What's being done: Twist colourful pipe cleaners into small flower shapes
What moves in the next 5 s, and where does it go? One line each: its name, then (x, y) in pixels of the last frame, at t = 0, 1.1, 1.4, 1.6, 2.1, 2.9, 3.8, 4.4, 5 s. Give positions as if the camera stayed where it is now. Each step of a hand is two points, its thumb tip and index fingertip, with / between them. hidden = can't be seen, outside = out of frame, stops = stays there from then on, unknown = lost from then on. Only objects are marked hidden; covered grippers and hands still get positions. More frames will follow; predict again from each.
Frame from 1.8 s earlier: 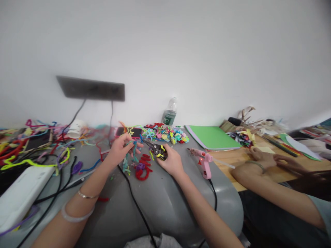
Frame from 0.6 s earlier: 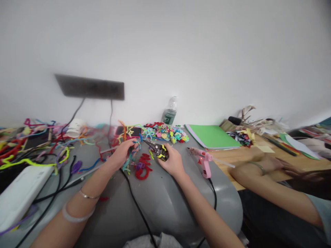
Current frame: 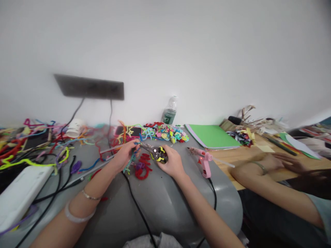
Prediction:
black and yellow pliers: (157, 153) (156, 154) (157, 152) (157, 153) (156, 156) (154, 159) (154, 159) (156, 157) (156, 155)
teal pipe cleaner: (132, 156) (128, 157) (128, 157) (128, 157) (127, 159) (121, 162) (123, 162) (127, 157) (127, 158)
left hand: (139, 145)/(136, 149) (139, 145)/(133, 150) (140, 144)/(133, 150) (140, 142)/(136, 148) (140, 144)/(136, 144) (139, 152)/(139, 150) (140, 151)/(138, 150) (138, 149)/(137, 154) (139, 149)/(134, 151)
right hand: (158, 159)/(159, 151) (158, 160)/(157, 153) (159, 159)/(159, 151) (158, 159)/(158, 152) (158, 162)/(157, 153) (156, 164)/(154, 155) (156, 165)/(154, 156) (158, 162)/(157, 155) (159, 163)/(157, 155)

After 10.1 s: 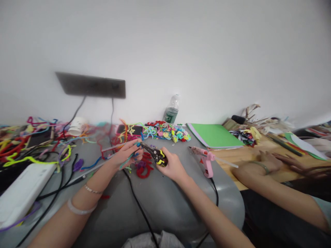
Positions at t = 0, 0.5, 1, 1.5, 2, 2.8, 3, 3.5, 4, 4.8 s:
black and yellow pliers: (156, 155) (162, 152) (157, 153) (154, 156) (157, 151) stops
teal pipe cleaner: (131, 156) (132, 155) (133, 148) (133, 144) (128, 142) (130, 146) (130, 146) (132, 147) (130, 151) (130, 151)
left hand: (142, 145)/(140, 146) (141, 144)/(139, 147) (140, 145)/(139, 145) (141, 149)/(133, 151) (136, 147)/(133, 148) (137, 148)/(141, 136) (138, 149)/(144, 140) (139, 147)/(140, 140) (137, 144)/(138, 147) (139, 144)/(142, 141)

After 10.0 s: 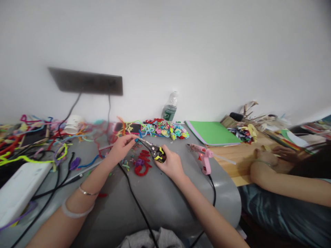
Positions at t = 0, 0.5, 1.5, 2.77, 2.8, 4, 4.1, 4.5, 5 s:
teal pipe cleaner: (136, 141) (136, 140) (136, 142) (137, 143) (137, 143) (128, 152) (128, 151) (135, 152) (138, 142)
left hand: (140, 140)/(140, 141) (140, 140)/(140, 142) (140, 141)/(140, 141) (135, 141)/(139, 138) (135, 141)/(139, 139) (135, 139)/(140, 153) (133, 138)/(139, 154) (137, 143)/(139, 149) (136, 141)/(139, 140)

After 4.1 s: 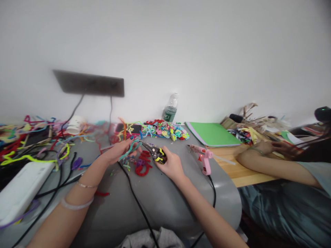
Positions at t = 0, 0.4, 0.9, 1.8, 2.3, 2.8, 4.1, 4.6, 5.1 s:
teal pipe cleaner: (129, 151) (135, 152) (138, 142) (138, 142) (135, 156) (137, 155) (126, 152) stops
left hand: (134, 138)/(140, 155) (138, 144)/(140, 149) (137, 142)/(140, 140) (137, 141)/(140, 141) (139, 142)/(140, 146) (141, 144)/(141, 150) (137, 147)/(127, 152) stops

